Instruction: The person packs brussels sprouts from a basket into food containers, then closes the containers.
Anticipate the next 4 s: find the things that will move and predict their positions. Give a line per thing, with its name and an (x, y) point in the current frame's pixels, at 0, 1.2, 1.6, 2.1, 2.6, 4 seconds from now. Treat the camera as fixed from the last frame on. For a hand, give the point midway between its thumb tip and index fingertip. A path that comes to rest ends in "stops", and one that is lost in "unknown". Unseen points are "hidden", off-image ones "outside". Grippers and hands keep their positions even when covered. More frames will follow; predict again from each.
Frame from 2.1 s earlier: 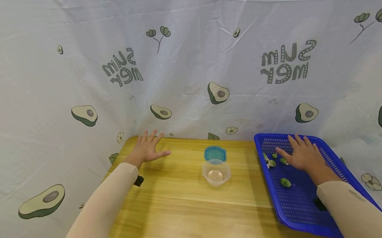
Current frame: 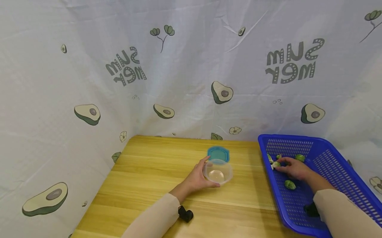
pale green brussels sprout: (276, 165) (280, 155) (272, 140) (245, 137) (223, 147) (220, 173)
right hand: (285, 167) (289, 157) (282, 142) (253, 139) (230, 149) (228, 169)

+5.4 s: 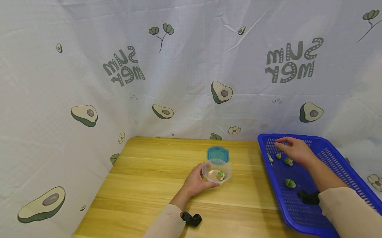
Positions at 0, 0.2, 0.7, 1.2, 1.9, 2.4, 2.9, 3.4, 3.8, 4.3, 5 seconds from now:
light green brussels sprout: (288, 161) (288, 161) (288, 160) (288, 161) (286, 151) (276, 140) (260, 130) (237, 137) (227, 145) (215, 162) (213, 174)
right hand: (284, 144) (293, 150) (299, 161) (299, 162) (296, 152) (285, 141) (268, 131) (246, 139) (234, 147) (223, 164) (222, 177)

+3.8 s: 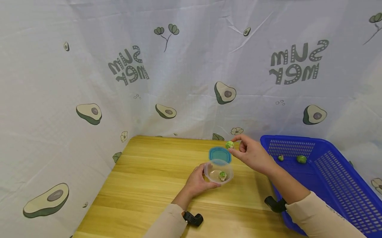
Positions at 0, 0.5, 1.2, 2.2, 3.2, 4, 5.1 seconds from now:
light green brussels sprout: (230, 145) (218, 162) (215, 175) (214, 178) stops
green brussels sprout: (292, 185) (292, 185) (292, 185) (292, 185) (292, 185) (292, 186) (286, 173)
right hand: (237, 147) (225, 165) (224, 177) (230, 161) (279, 152) (298, 185) (293, 174)

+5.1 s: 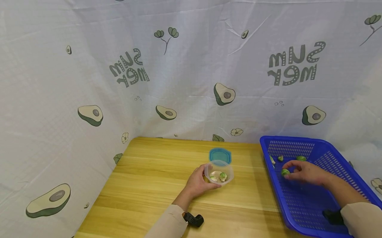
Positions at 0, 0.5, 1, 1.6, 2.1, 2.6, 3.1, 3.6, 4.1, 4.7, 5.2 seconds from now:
green brussels sprout: (285, 173) (281, 162) (269, 157) (245, 154) (229, 158) (220, 168) (220, 176) (220, 179) stops
right hand: (293, 175) (288, 163) (276, 160) (252, 157) (236, 161) (226, 170) (226, 179) (228, 179) (231, 167) (268, 144) (280, 151)

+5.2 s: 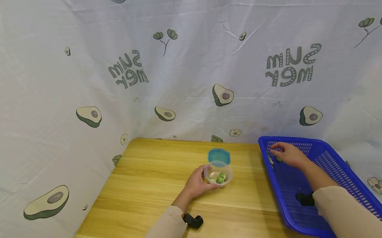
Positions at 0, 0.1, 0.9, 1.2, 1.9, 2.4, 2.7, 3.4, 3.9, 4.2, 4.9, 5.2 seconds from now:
green brussels sprout: (270, 161) (270, 161) (271, 158) (271, 157) (271, 146) (261, 138) (252, 138) (229, 147) (217, 166) (215, 169) (215, 172) (215, 172)
right hand: (279, 151) (279, 155) (278, 159) (280, 158) (280, 147) (269, 140) (259, 139) (236, 149) (224, 169) (221, 172) (225, 163) (232, 154)

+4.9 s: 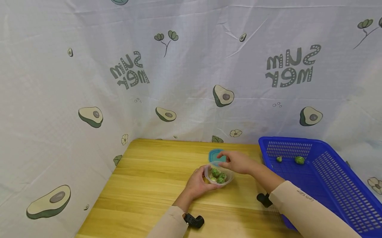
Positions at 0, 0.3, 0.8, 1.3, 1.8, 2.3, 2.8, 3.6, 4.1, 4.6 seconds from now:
small brussels sprout: (279, 159) (279, 159) (279, 159) (279, 159) (279, 158) (279, 158) (279, 158) (274, 143) (269, 134) (254, 132)
right hand: (225, 163) (232, 154) (257, 141) (277, 147) (292, 160) (290, 161) (290, 160) (284, 146) (278, 137) (262, 135)

